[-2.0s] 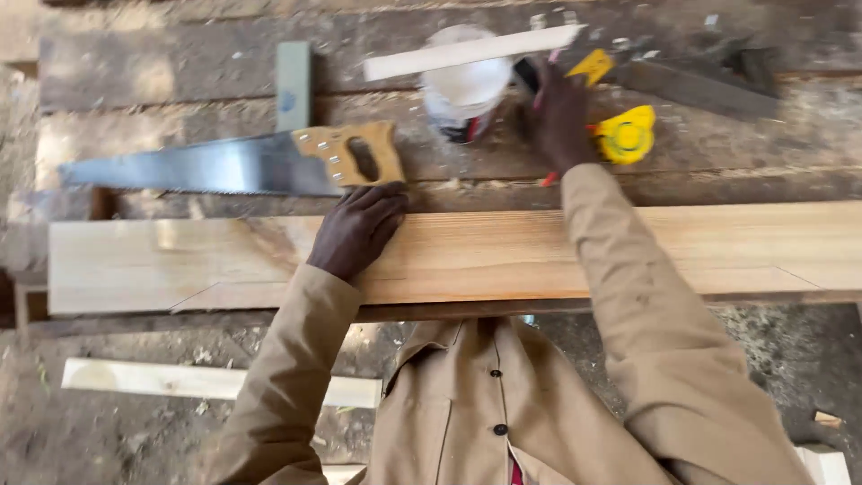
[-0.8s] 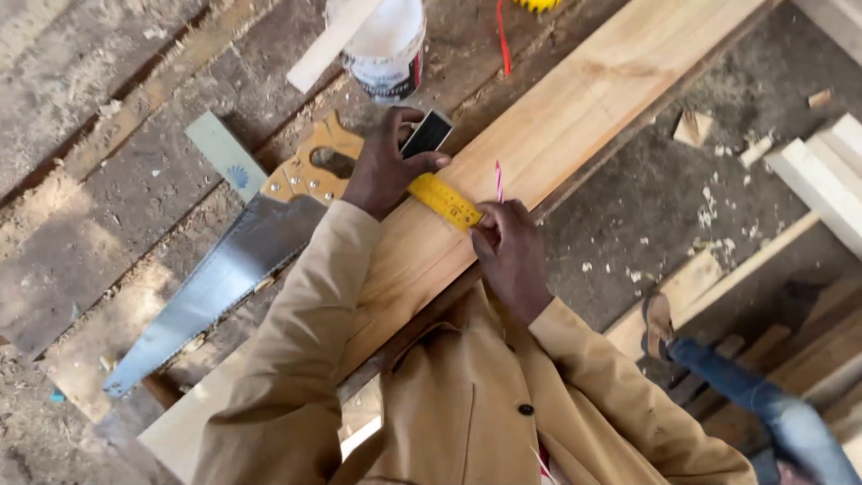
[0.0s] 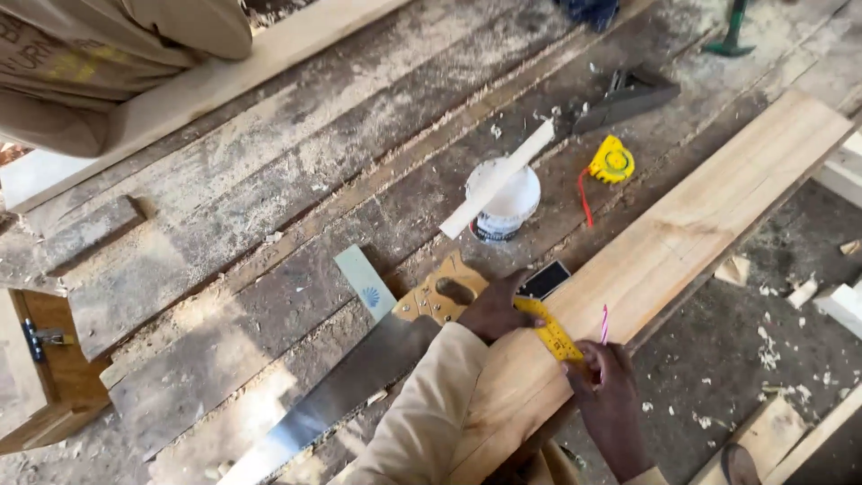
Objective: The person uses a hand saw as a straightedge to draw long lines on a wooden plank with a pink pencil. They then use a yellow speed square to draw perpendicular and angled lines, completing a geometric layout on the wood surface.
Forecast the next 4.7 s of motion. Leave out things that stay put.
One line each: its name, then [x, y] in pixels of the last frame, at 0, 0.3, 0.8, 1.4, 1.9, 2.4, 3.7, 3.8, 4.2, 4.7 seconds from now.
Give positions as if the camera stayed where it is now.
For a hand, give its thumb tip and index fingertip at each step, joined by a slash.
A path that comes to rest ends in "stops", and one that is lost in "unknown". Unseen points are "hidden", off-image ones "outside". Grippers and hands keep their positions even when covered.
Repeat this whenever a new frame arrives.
yellow try square with black handle: [544, 321] [547, 330] [554, 330] [550, 329] [551, 331] [546, 331] [546, 330] [546, 330] [559, 319] [656, 245]
pink striped pencil: [605, 327] [615, 350] [619, 349] [615, 347] [614, 348] [597, 398] [582, 392] [584, 391] [664, 410] [703, 378]
left hand: [545, 326]/[533, 272] [544, 325]/[544, 281] [554, 322]/[549, 289] [550, 319]/[543, 283] [550, 320]/[543, 285] [544, 320]/[540, 285] [544, 322]/[540, 285] [543, 321]/[540, 284] [557, 306]/[547, 270] [647, 236]/[643, 197]
right hand: [567, 369]/[576, 352] [582, 376]/[584, 357] [590, 367]/[589, 354] [589, 363]/[586, 357] [587, 364]/[585, 357] [598, 391]/[583, 374] [569, 376]/[568, 370] [570, 376]/[568, 370] [662, 397]/[649, 387] [695, 355]/[674, 351]

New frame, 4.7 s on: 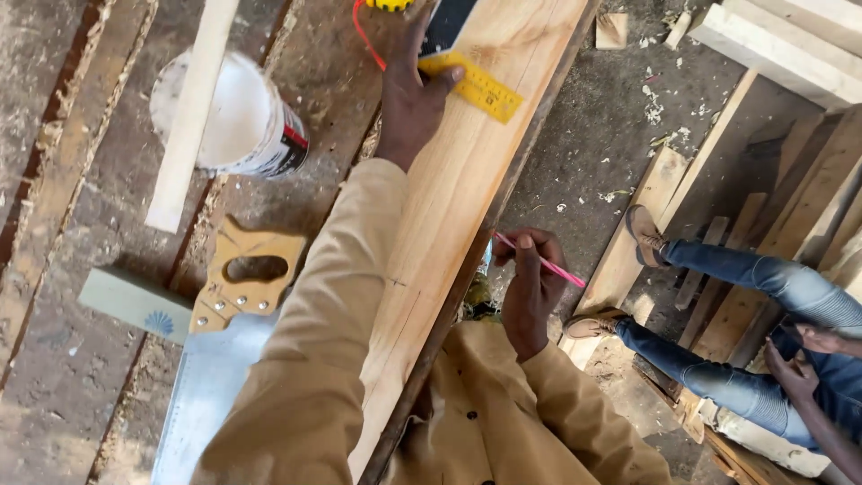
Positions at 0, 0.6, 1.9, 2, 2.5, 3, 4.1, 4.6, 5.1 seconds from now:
yellow try square with black handle: [470, 79] [477, 47] [474, 47] [475, 45] [474, 42] [468, 39] [371, 360] [376, 375] [383, 374]
pink striped pencil: [541, 260] [563, 159] [535, 96] [536, 93] [535, 91] [567, 88] [426, 298] [425, 313] [431, 303]
left hand: [457, 70]/[426, 10] [467, 33]/outside [464, 29]/outside [462, 29]/outside [461, 25]/outside [449, 26]/outside [371, 373]/[347, 404] [373, 377]/[350, 407] [378, 379]/[351, 405]
right hand: [527, 237]/[509, 235] [533, 136]/[532, 130] [509, 82]/[504, 73] [509, 81]/[505, 71] [511, 81]/[504, 70] [541, 82]/[531, 69] [401, 312]/[380, 308] [398, 335]/[384, 333] [403, 328]/[392, 325]

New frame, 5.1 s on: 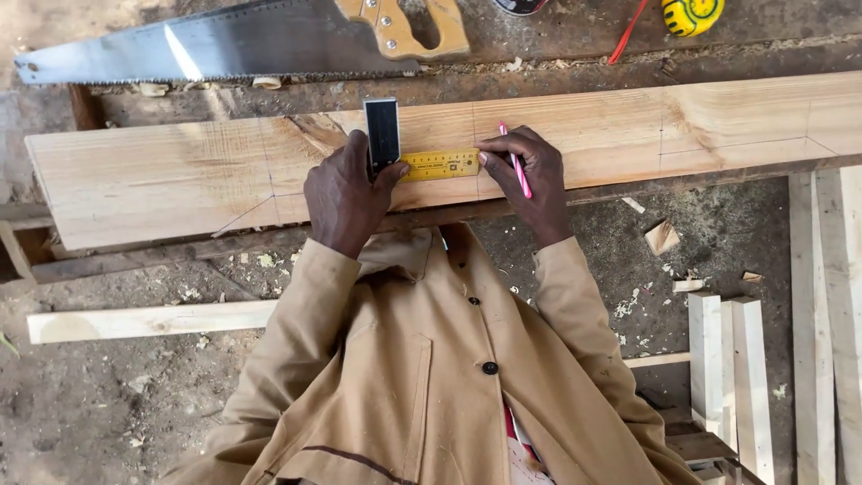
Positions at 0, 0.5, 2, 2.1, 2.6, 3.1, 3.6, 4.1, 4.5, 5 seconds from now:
yellow try square with black handle: [420, 166] [421, 167] [420, 163] [419, 163] [421, 164] [425, 167] [422, 137] [428, 136] [447, 145] [444, 148]
pink striped pencil: [516, 162] [514, 162] [475, 193] [475, 193] [478, 195] [490, 194] [554, 216] [527, 197] [500, 202] [511, 185]
left hand: [408, 166]/[367, 159] [408, 167]/[368, 162] [410, 160]/[371, 158] [411, 160]/[371, 159] [412, 159]/[372, 159] [412, 164]/[369, 164] [412, 147]/[385, 131] [414, 165]/[420, 109] [407, 198]/[435, 150] [415, 189]/[430, 149]
right hand: [478, 154]/[475, 143] [481, 151]/[477, 143] [444, 183]/[438, 178] [445, 183]/[438, 177] [446, 183]/[438, 182] [456, 181]/[450, 173] [534, 180]/[522, 164] [515, 167]/[507, 156] [499, 176]/[497, 158] [493, 158]/[492, 154]

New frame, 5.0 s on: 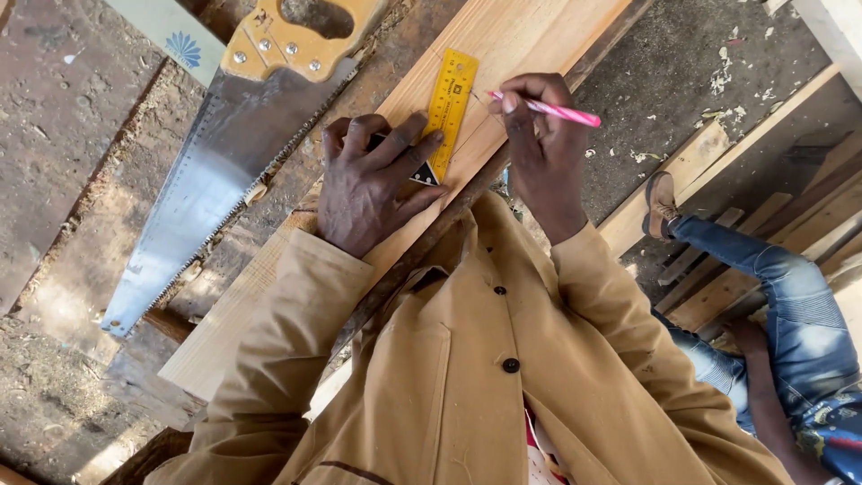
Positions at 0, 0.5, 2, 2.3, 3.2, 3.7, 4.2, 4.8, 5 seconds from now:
pink striped pencil: [545, 108] [524, 88] [516, 81] [502, 133] [501, 102] [518, 81] [508, 96] [487, 134] [496, 124]
right hand: [506, 99]/[500, 91] [487, 84]/[480, 93] [481, 81]/[478, 81] [468, 128]/[464, 133] [467, 114]/[463, 116] [481, 80]/[476, 82] [472, 100]/[469, 104] [458, 139]/[451, 151] [464, 130]/[459, 139]

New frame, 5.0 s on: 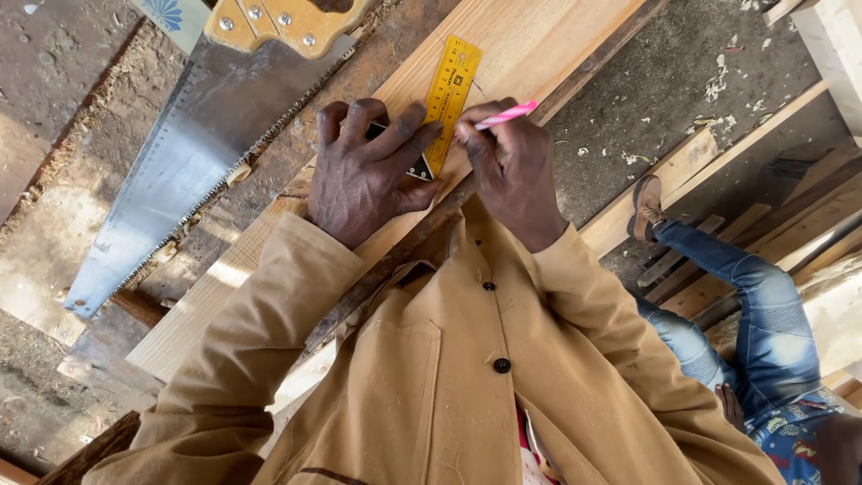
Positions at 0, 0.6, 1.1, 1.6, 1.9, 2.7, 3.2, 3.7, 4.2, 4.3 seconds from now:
yellow try square with black handle: [444, 108] [378, 124] [556, 116] outside outside outside outside outside outside outside
pink striped pencil: [502, 116] [643, 131] [728, 117] outside outside outside outside outside outside outside
left hand: [447, 168]/[434, 123] [425, 177]/[389, 138] [584, 179]/[560, 143] [746, 39]/[703, 12] outside outside outside outside outside outside
right hand: [468, 120]/[462, 128] [612, 117]/[593, 120] [701, 101]/[677, 94] outside outside outside outside outside outside outside

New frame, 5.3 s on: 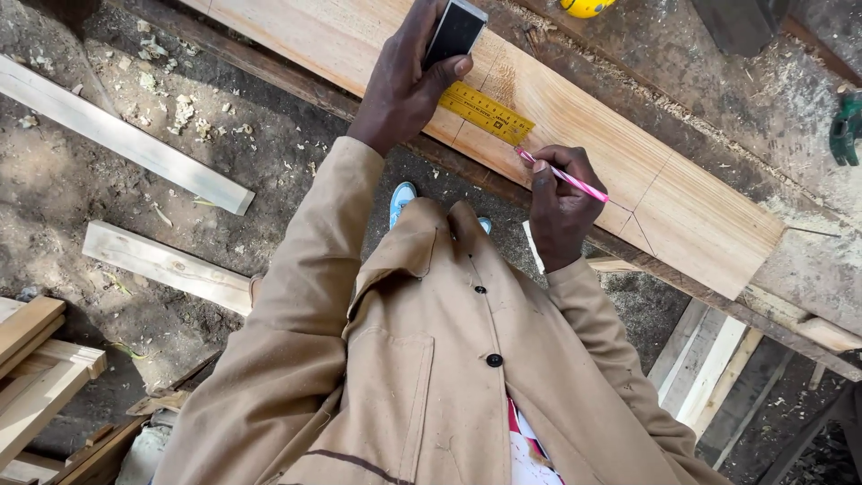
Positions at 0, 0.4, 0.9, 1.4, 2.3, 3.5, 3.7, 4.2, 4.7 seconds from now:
yellow try square with black handle: [469, 104] [470, 105] [472, 107] [452, 86] [482, 126] [482, 103] stops
pink striped pencil: [564, 176] [564, 177] [564, 177] [618, 159] [621, 116] [561, 50] [551, 47] [543, 35] [534, 41]
left hand: [472, 59]/outside [474, 58]/[468, 10] [475, 58]/[470, 5] [426, 65]/[355, 17] [507, 178]/[468, 117] [517, 157]/[487, 119] [518, 155]/[486, 118] [522, 154]/[489, 115] [525, 152]/[489, 115]
right hand: [542, 162]/[535, 159] [543, 160]/[536, 156] [543, 161]/[535, 157] [596, 148]/[587, 141] [597, 109]/[575, 104] [529, 53]/[516, 55] [519, 46]/[505, 50] [515, 43]/[503, 55] [506, 51]/[497, 59]

